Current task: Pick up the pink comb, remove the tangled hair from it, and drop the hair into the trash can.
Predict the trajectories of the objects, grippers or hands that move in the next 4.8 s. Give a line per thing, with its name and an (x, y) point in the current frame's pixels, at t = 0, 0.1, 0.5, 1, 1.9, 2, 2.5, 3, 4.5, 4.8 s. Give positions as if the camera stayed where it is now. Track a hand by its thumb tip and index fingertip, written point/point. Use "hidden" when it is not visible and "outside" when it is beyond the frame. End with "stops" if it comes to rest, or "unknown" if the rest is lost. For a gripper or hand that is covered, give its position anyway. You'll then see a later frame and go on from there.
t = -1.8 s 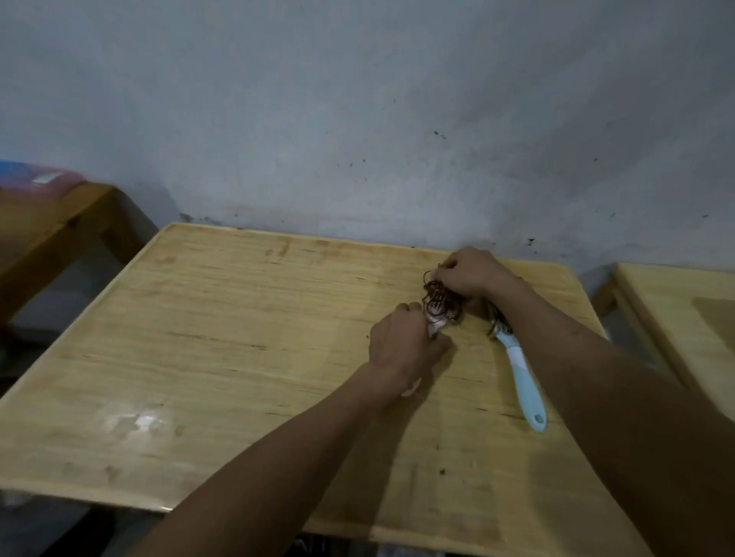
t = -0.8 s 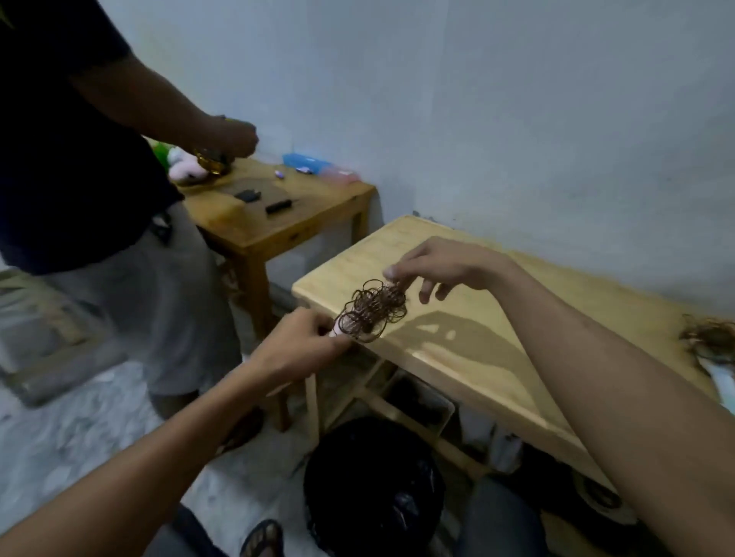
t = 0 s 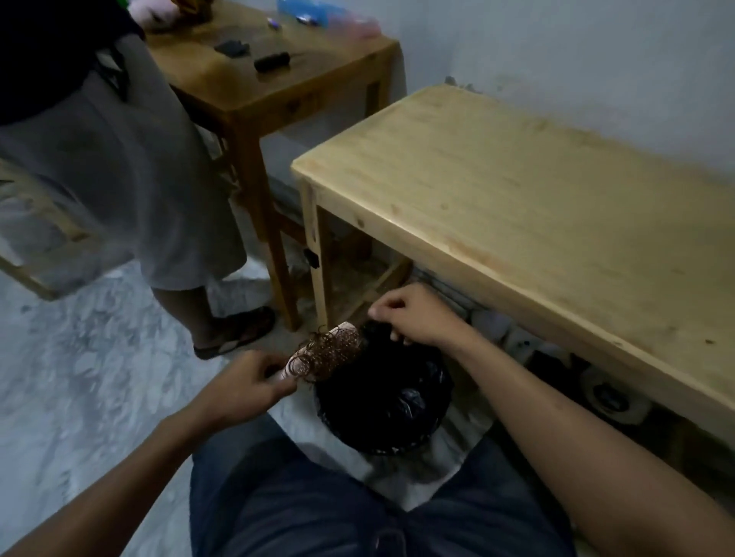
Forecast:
pink hairbrush: (301, 364) (305, 370) (307, 354) (338, 353) (338, 338) (342, 339) (305, 335) (340, 334) (335, 322) (342, 322)
left hand: (295, 380)/(286, 388) (299, 386)/(284, 396) (302, 372)/(291, 385) (332, 373)/(332, 383) (337, 353)/(341, 356) (342, 354)/(346, 357) (311, 340)/(316, 344) (340, 346)/(343, 335) (337, 335)/(343, 337) (344, 335)/(350, 339)
right hand: (373, 308)/(369, 314) (390, 310)/(387, 314) (429, 316)/(426, 320) (386, 320)/(383, 317) (410, 337)/(409, 296) (388, 337)/(389, 301) (413, 323)/(412, 327) (372, 331)/(371, 335) (406, 329)/(407, 338) (401, 350)/(404, 308)

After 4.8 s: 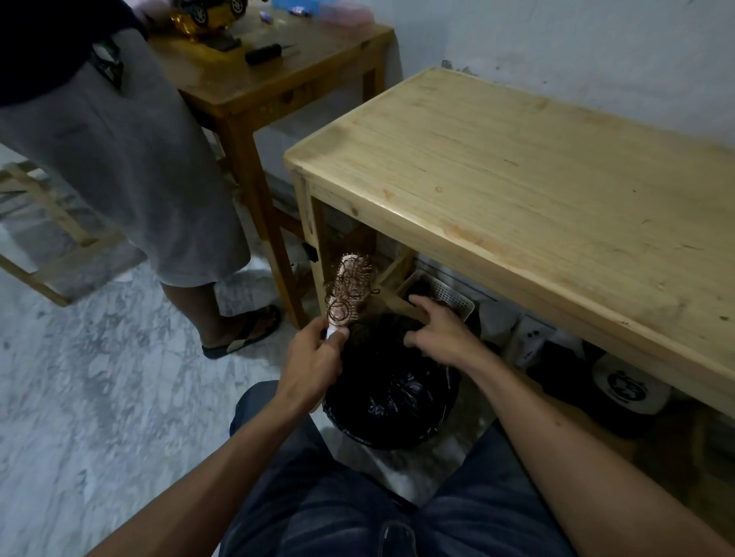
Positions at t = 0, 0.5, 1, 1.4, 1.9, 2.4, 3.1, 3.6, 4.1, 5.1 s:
pink hairbrush: (340, 312) (327, 305) (299, 291) (341, 315) (313, 308) (316, 303) (335, 315) (301, 315) (341, 322) (339, 314)
left hand: (343, 326)/(348, 329) (330, 319)/(336, 324) (307, 303)/(314, 310) (343, 327)/(350, 323) (318, 320)/(325, 326) (320, 316)/(326, 322) (337, 333)/(341, 339) (308, 329)/(315, 337) (340, 333)/(345, 334) (337, 327)/(341, 333)
right hand: (403, 340)/(405, 298) (393, 316)/(392, 318) (426, 343)/(432, 355) (382, 338)/(381, 296) (400, 325)/(400, 329) (415, 342)/(411, 315) (402, 281)/(397, 282) (461, 284)/(452, 300) (392, 281)/(392, 279) (408, 314)/(409, 285)

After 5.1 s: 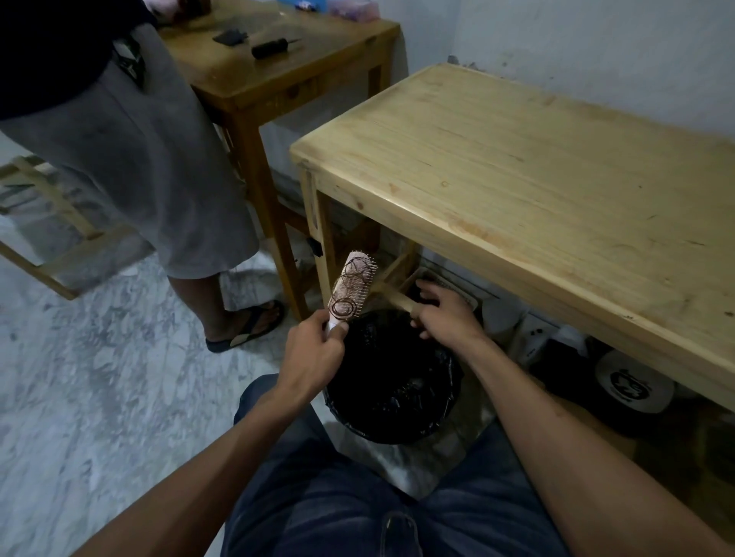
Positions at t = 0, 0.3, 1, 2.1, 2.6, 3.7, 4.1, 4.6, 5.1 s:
pink hairbrush: (343, 308) (350, 309) (355, 307) (357, 307) (322, 303) (352, 304) (327, 302) (342, 305) (316, 291)
left hand: (341, 321)/(345, 328) (346, 323)/(349, 318) (351, 325)/(351, 327) (350, 324)/(354, 319) (323, 318)/(327, 325) (347, 334)/(354, 328) (327, 327)/(333, 328) (338, 334)/(343, 322) (320, 317)/(325, 313)
right hand: (411, 309)/(413, 281) (381, 298)/(379, 297) (376, 311)/(376, 295) (369, 319)/(365, 300) (410, 298)/(402, 299) (363, 300)/(364, 293) (408, 297)/(405, 298) (390, 283)/(392, 286) (427, 333)/(429, 345)

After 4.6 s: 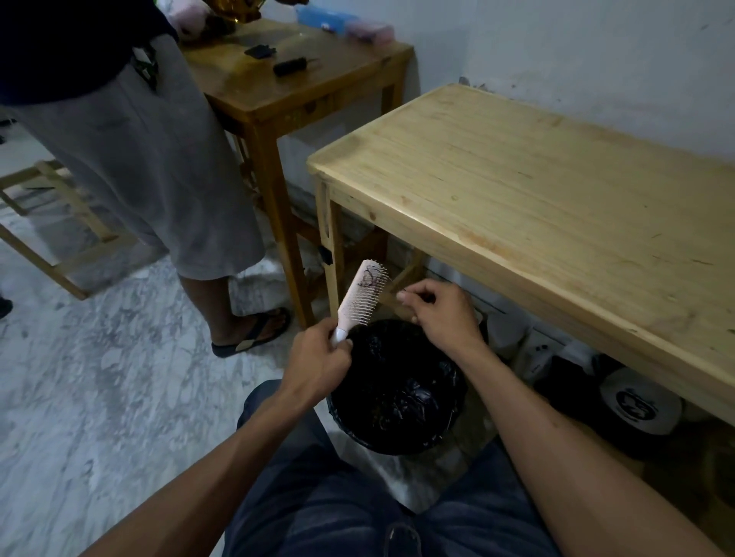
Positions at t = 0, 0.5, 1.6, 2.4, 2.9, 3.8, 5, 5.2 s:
pink hairbrush: (351, 312) (326, 297) (328, 293) (354, 315) (347, 307) (371, 314) (342, 235) (407, 172)
left hand: (346, 340)/(351, 329) (329, 323)/(334, 319) (332, 321)/(335, 316) (348, 344)/(354, 339) (345, 332)/(350, 323) (369, 334)/(378, 327) (338, 284)/(329, 270) (394, 221)/(385, 204)
right hand: (399, 292)/(400, 295) (433, 344)/(435, 355) (423, 331)/(419, 338) (401, 297)/(401, 302) (417, 337)/(416, 331) (393, 286)/(390, 299) (361, 204)/(361, 208) (430, 134)/(441, 135)

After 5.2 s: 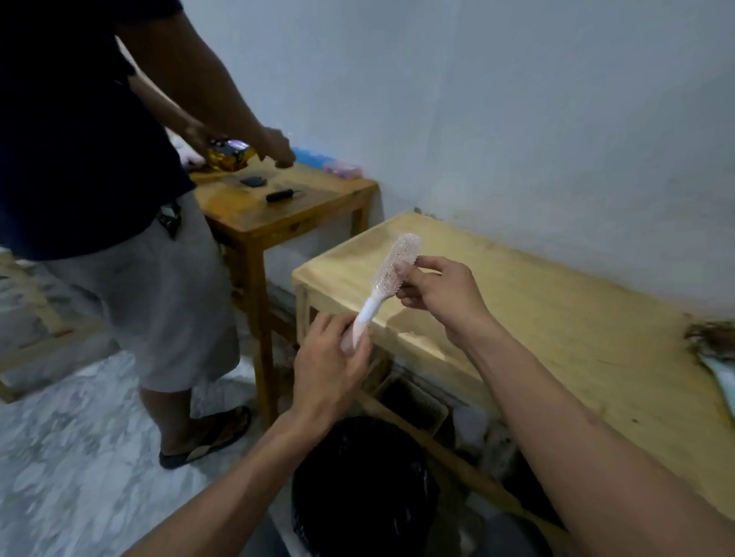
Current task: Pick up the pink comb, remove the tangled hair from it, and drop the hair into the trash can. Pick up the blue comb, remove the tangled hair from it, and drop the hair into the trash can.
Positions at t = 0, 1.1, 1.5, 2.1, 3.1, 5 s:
pink hairbrush: (380, 293) (488, 251) (488, 251) (483, 257) stops
light blue hairbrush: (724, 373) (724, 373) (724, 373) (724, 373) (557, 308) (328, 470)
left hand: (370, 330)/(362, 314) (477, 260)/(470, 272) (482, 260)/(474, 264) outside/(683, 354) (600, 303)/(559, 327) (328, 485)/(325, 485)
right hand: (396, 264)/(404, 263) (502, 240)/(502, 251) (504, 241)/(504, 253) (695, 270)/(723, 283) (569, 270)/(575, 286) (393, 403)/(391, 408)

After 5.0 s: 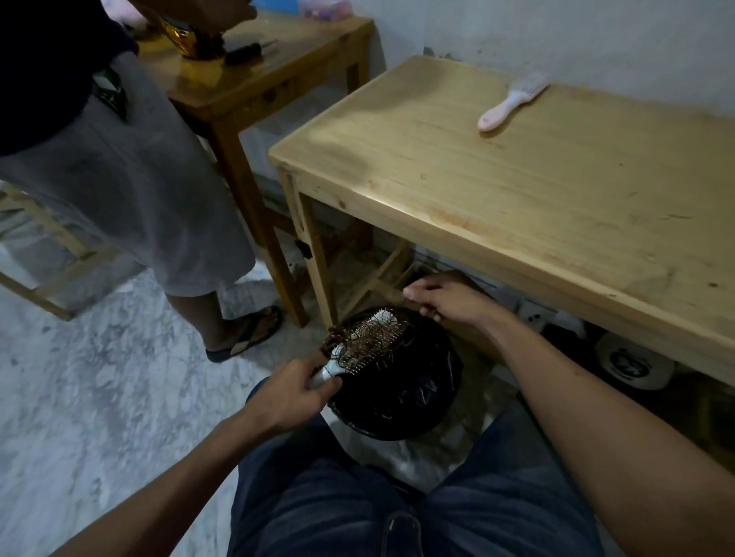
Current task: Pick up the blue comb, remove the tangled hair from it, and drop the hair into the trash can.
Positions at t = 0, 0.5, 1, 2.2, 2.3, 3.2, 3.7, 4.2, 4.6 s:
light blue hairbrush: (339, 362) (335, 336) (304, 343) (319, 327) (311, 328) (313, 314) (312, 311) (299, 306) (327, 315)
left hand: (339, 375)/(338, 375) (332, 353)/(320, 363) (304, 357)/(303, 365) (323, 340)/(315, 352) (316, 338)/(308, 353) (317, 325)/(307, 342) (315, 323)/(306, 340) (307, 316)/(302, 332) (328, 324)/(329, 325)
right hand: (404, 292)/(402, 297) (434, 262)/(426, 273) (446, 281)/(443, 291) (386, 287)/(384, 292) (399, 280)/(395, 287) (375, 301)/(372, 302) (388, 315)/(383, 291) (398, 306)/(397, 314) (360, 296)/(361, 294)

